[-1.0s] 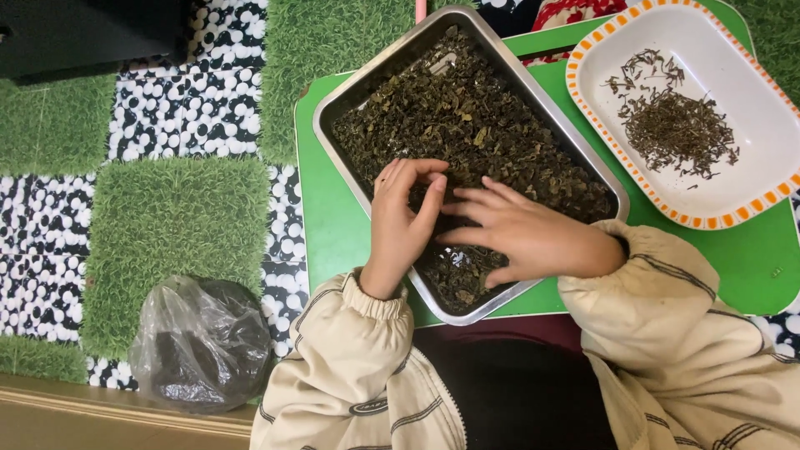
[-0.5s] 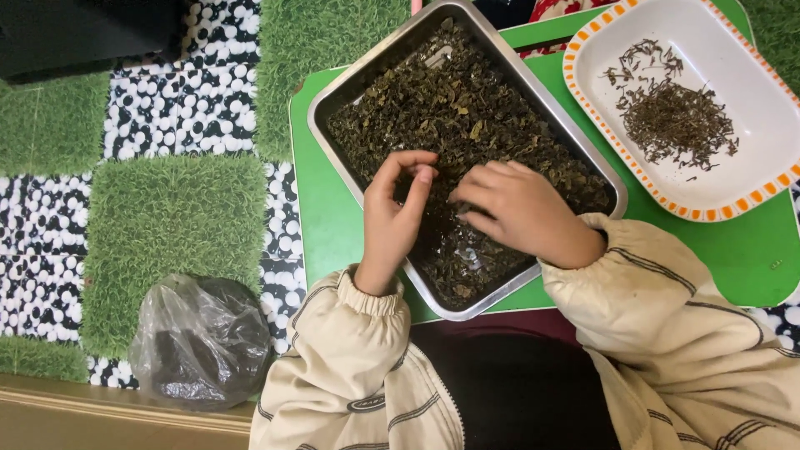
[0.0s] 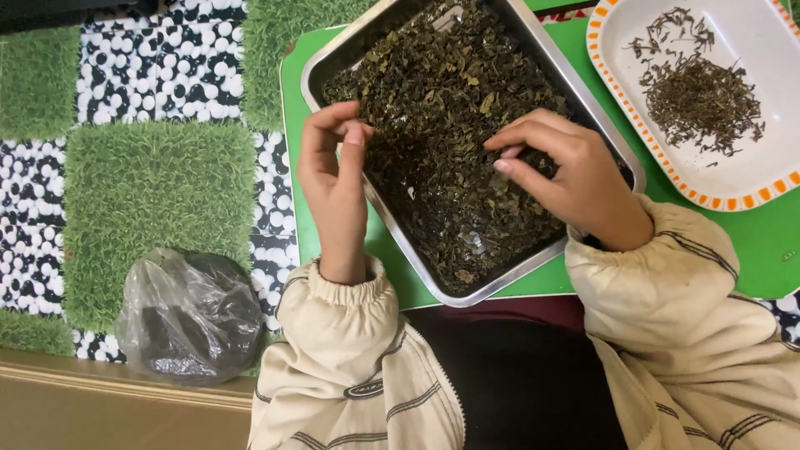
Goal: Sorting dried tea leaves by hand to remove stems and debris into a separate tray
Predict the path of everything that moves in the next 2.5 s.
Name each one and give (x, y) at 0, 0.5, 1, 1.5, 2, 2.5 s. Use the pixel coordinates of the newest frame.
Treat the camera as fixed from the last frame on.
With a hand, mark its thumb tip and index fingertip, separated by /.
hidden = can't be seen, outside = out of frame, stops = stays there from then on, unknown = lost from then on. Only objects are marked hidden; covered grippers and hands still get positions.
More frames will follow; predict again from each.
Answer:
left hand: (361, 126)/(360, 105) (366, 132)/(366, 111) (365, 134)/(360, 112) (396, 142)/(399, 123) (456, 165)/(464, 141) (484, 180)/(480, 178)
right hand: (498, 161)/(490, 148) (506, 170)/(508, 161) (475, 216)/(471, 203) (477, 205)/(476, 194) (470, 188)/(474, 185) (485, 169)/(485, 172)

